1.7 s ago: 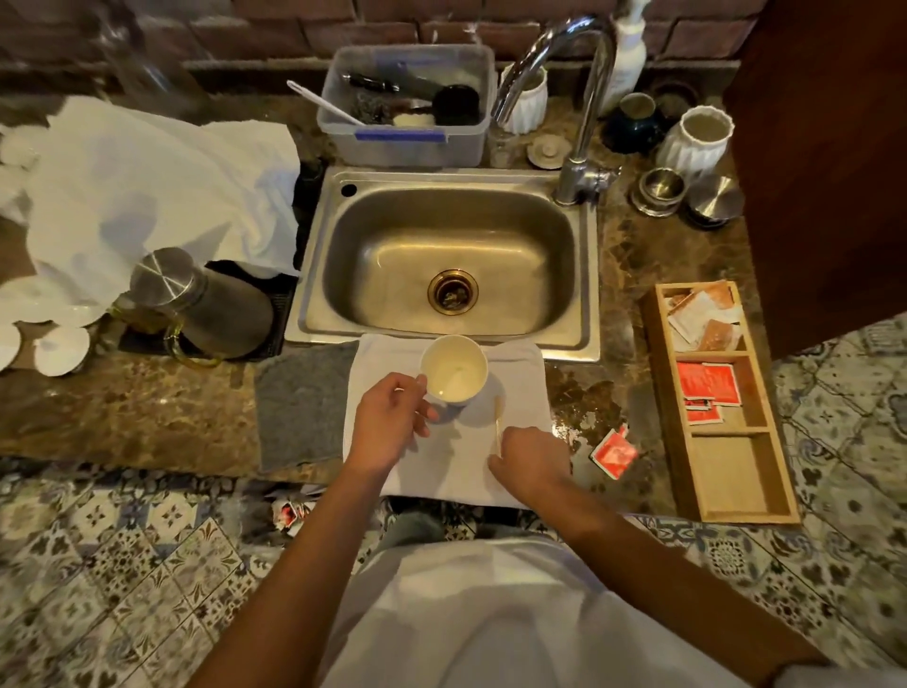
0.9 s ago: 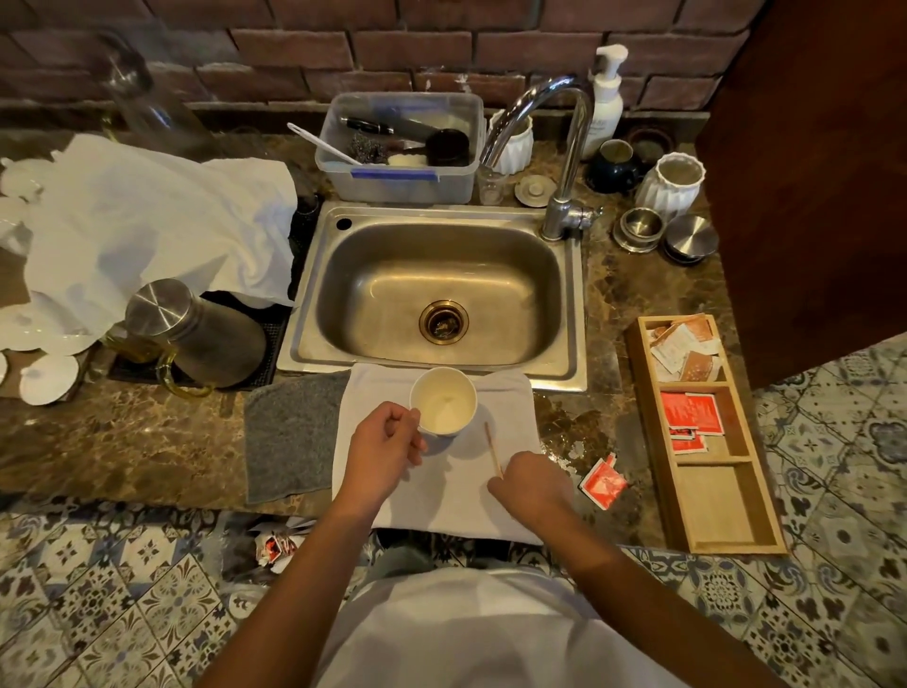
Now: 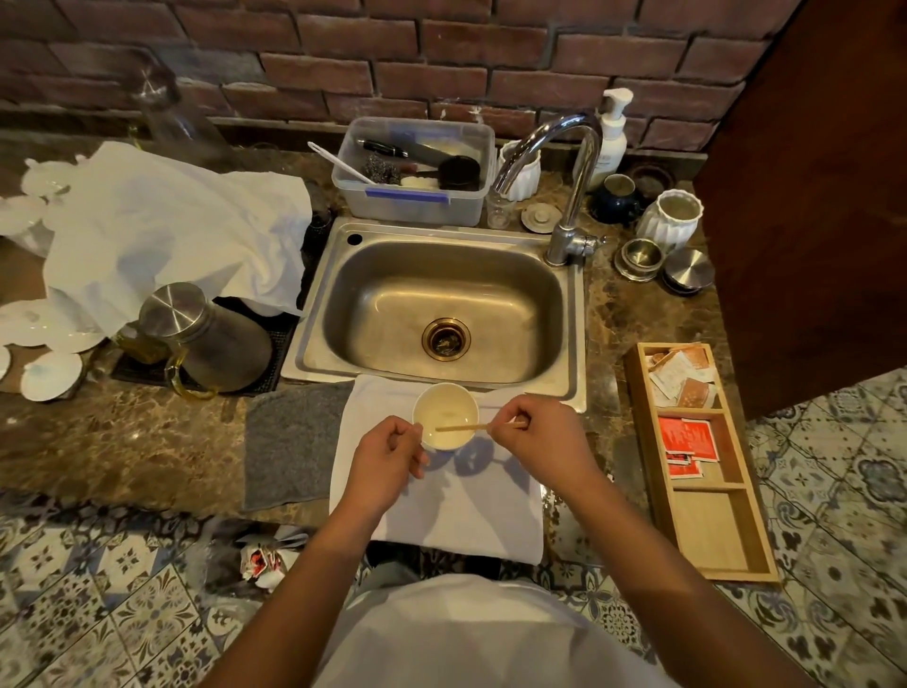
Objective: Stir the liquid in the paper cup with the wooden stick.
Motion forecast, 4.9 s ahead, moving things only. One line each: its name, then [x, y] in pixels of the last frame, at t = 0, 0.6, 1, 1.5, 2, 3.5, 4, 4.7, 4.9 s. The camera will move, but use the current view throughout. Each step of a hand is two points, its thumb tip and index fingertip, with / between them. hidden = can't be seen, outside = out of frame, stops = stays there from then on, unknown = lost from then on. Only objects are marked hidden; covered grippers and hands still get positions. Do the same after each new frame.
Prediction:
wooden stir stick: [472, 427] [469, 392] [459, 391] [452, 401] [444, 411] hidden [460, 421] [456, 424] [453, 425]
right hand: [493, 423]/[495, 428] [493, 382]/[489, 400] [490, 376]/[483, 394] [472, 389]/[466, 393] [453, 390]/[459, 396] [427, 420]/[434, 422] [461, 395]/[470, 405] [465, 404]/[469, 409] [470, 403]/[471, 403]

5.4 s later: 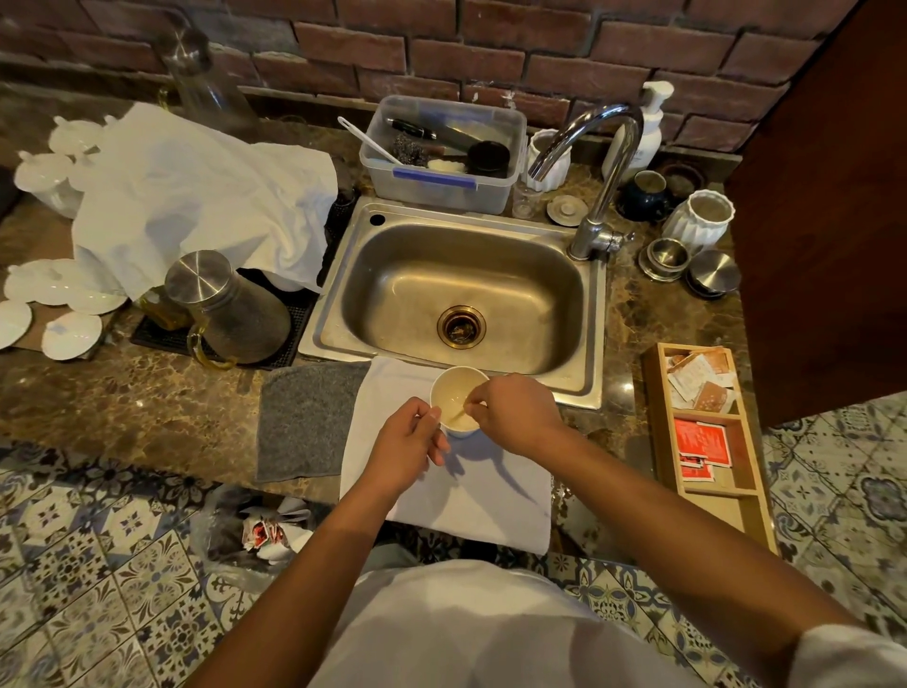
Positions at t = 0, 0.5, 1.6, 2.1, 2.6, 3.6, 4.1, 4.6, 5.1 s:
right hand: [469, 398]/[467, 401] [480, 382]/[478, 375] [468, 391]/[474, 389] [471, 398]/[482, 395] [463, 384]/[468, 389] [469, 388]/[484, 393] [468, 400]/[479, 399] [455, 403]/[469, 402] [506, 379]/[512, 396]

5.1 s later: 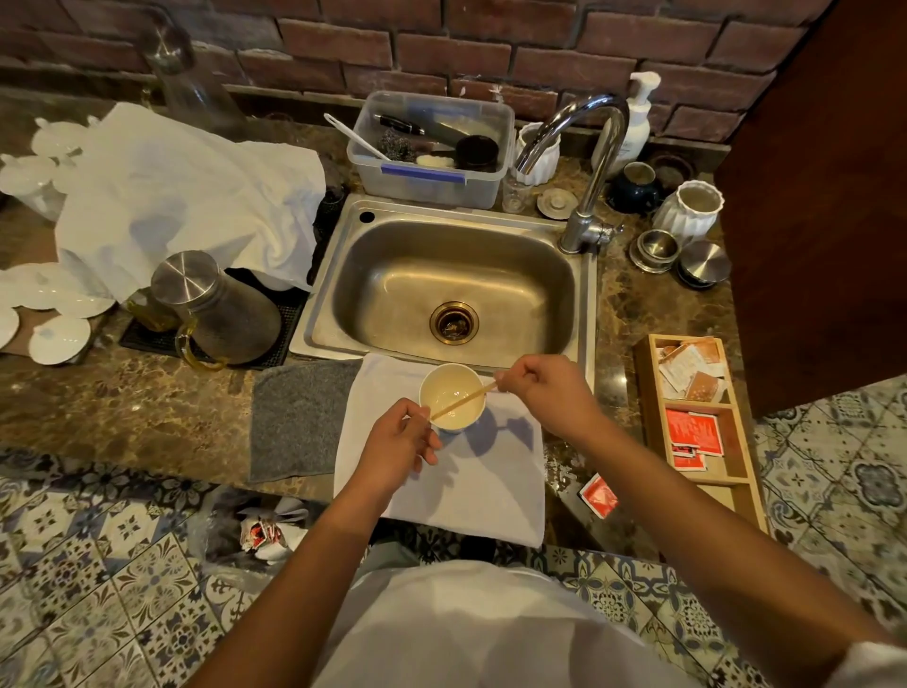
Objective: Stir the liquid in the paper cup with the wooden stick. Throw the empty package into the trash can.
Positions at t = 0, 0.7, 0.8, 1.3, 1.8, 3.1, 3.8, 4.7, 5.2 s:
wooden stir stick: [463, 401] [480, 393] [482, 392] [495, 386] [566, 425] [511, 454] [514, 481] stops
empty red sachet: [599, 496] [599, 496] [599, 496] [599, 496] [599, 496] [599, 496] [614, 486] [623, 493] [629, 494]
left hand: [425, 410]/[426, 430] [431, 407]/[433, 427] [431, 406]/[433, 427] [429, 409]/[431, 429] [429, 407]/[431, 428] [428, 407]/[432, 428] [478, 424]/[495, 462] [620, 459]/[626, 455] [623, 469]/[632, 461]
right hand: [497, 373]/[502, 390] [485, 379]/[490, 387] [487, 379]/[490, 381] [539, 382]/[536, 415] [597, 460]/[575, 470] [502, 491]/[502, 521] [579, 499]/[575, 512] [611, 504]/[634, 494] [613, 500]/[636, 489]

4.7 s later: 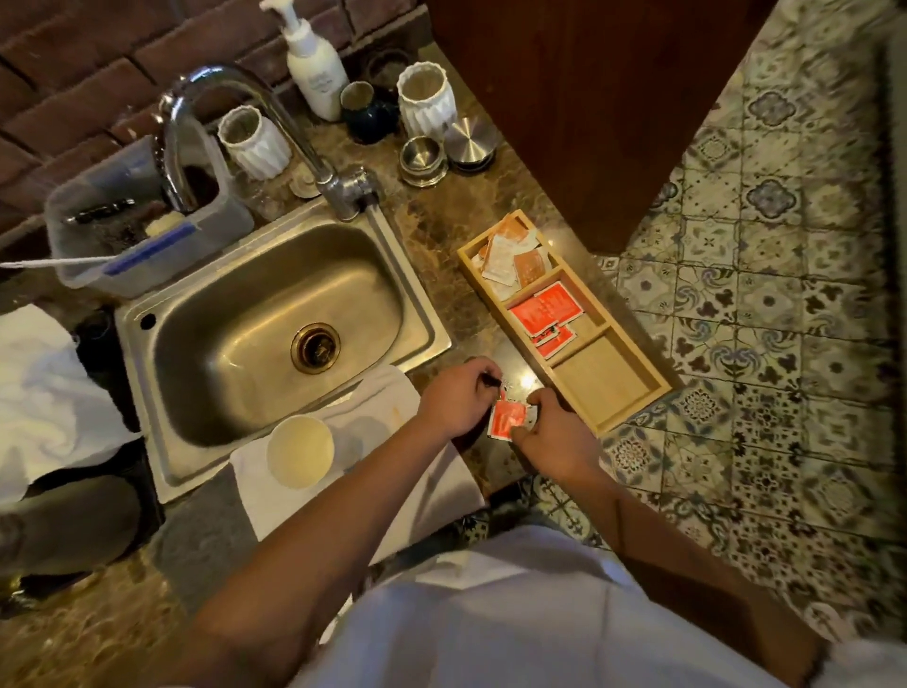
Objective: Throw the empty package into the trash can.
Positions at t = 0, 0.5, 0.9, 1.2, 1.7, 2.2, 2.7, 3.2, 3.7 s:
empty red sachet: [509, 418] [512, 416] [514, 416] [513, 417] [509, 418] [488, 397] [406, 391] [220, 581] outside
torn red sachet strip: hidden hidden hidden hidden [489, 399] [466, 381] [372, 387] [211, 559] outside
left hand: [495, 387]/[500, 377] [505, 391]/[512, 375] [505, 390]/[509, 377] [504, 389]/[505, 387] [487, 392]/[489, 395] [453, 379]/[457, 379] [348, 405]/[353, 403] [184, 606]/[184, 603] outside
right hand: [515, 427]/[532, 400] [516, 421]/[530, 397] [517, 421]/[530, 403] [518, 418]/[527, 410] [518, 419]/[528, 427] [498, 397]/[503, 417] [424, 380]/[438, 402] [261, 539]/[291, 558] outside

